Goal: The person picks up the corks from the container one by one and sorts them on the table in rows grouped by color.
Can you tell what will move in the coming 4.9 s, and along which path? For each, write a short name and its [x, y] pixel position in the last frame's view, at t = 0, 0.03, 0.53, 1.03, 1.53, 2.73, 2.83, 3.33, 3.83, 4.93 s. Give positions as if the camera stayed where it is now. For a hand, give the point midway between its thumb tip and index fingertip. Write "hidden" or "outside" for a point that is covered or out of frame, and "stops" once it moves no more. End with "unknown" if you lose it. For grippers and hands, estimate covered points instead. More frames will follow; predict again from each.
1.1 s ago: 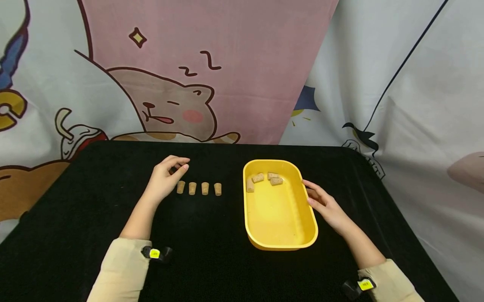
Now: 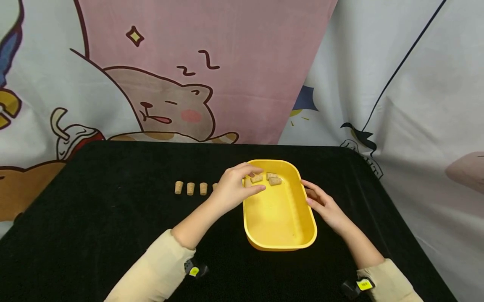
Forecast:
pale beige cork: [275, 181] [275, 181] [275, 181] [275, 181] [277, 181] [278, 183] [278, 182] [281, 176] [280, 166] [253, 169]
left hand: [269, 180] [271, 179] [287, 178] [285, 177] [282, 179] [285, 181] [285, 181] [287, 175] [285, 166] [254, 166]

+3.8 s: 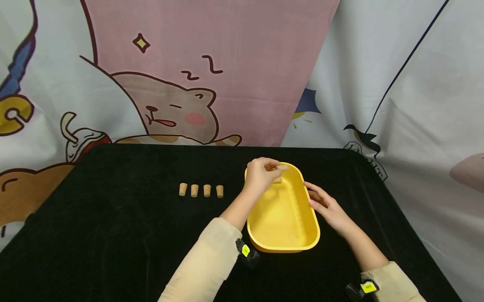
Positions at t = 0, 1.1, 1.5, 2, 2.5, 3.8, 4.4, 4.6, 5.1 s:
pale beige cork: [282, 168] [255, 170] [238, 178] [224, 196] [220, 207] stops
left hand: [287, 168] [256, 168] [238, 175] [226, 191] [225, 203] [226, 206] [225, 198] [233, 192] [265, 185]

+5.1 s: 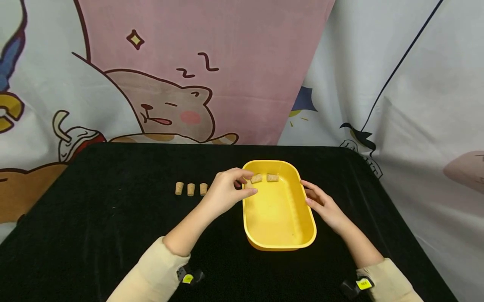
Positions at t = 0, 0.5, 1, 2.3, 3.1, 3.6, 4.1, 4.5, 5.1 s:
pale beige cork: [272, 178] [272, 178] [272, 178] [274, 179] [275, 177] [276, 169] [275, 169] [268, 175] [242, 183]
left hand: [261, 184] [282, 179] [283, 178] [281, 177] [282, 175] [283, 169] [280, 168] [270, 172] [243, 180]

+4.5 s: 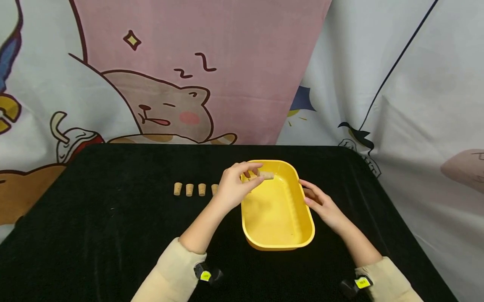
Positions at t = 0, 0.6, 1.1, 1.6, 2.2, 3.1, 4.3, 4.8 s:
pale beige cork: [266, 175] [240, 184] [216, 189] [206, 200] [202, 208] [201, 208] hidden hidden
left hand: [268, 172] [241, 180] [220, 184] [212, 195] [210, 202] [208, 203] [247, 188] [259, 175]

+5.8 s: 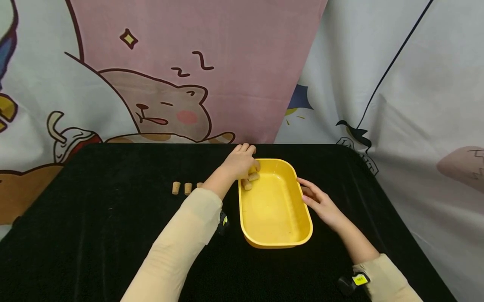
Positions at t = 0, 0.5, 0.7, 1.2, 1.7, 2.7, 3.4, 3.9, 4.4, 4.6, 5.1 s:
pale beige cork: [254, 177] [254, 176] [254, 176] [257, 175] [261, 169] [250, 173] [217, 181] [195, 196] [187, 203] stops
left hand: [264, 173] [263, 174] [263, 174] [262, 174] [265, 170] [254, 176] [221, 185] [199, 198] [191, 206] stops

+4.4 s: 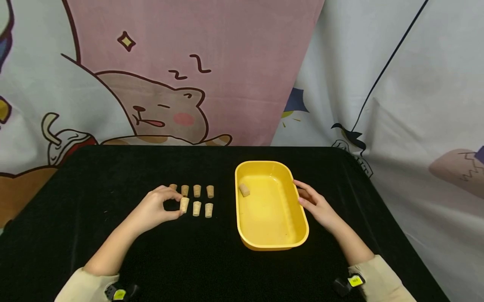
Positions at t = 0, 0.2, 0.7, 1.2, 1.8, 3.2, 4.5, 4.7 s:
left hand: [187, 208] [186, 210] [186, 211] [185, 203] [219, 187] [255, 192] [259, 192] [261, 189]

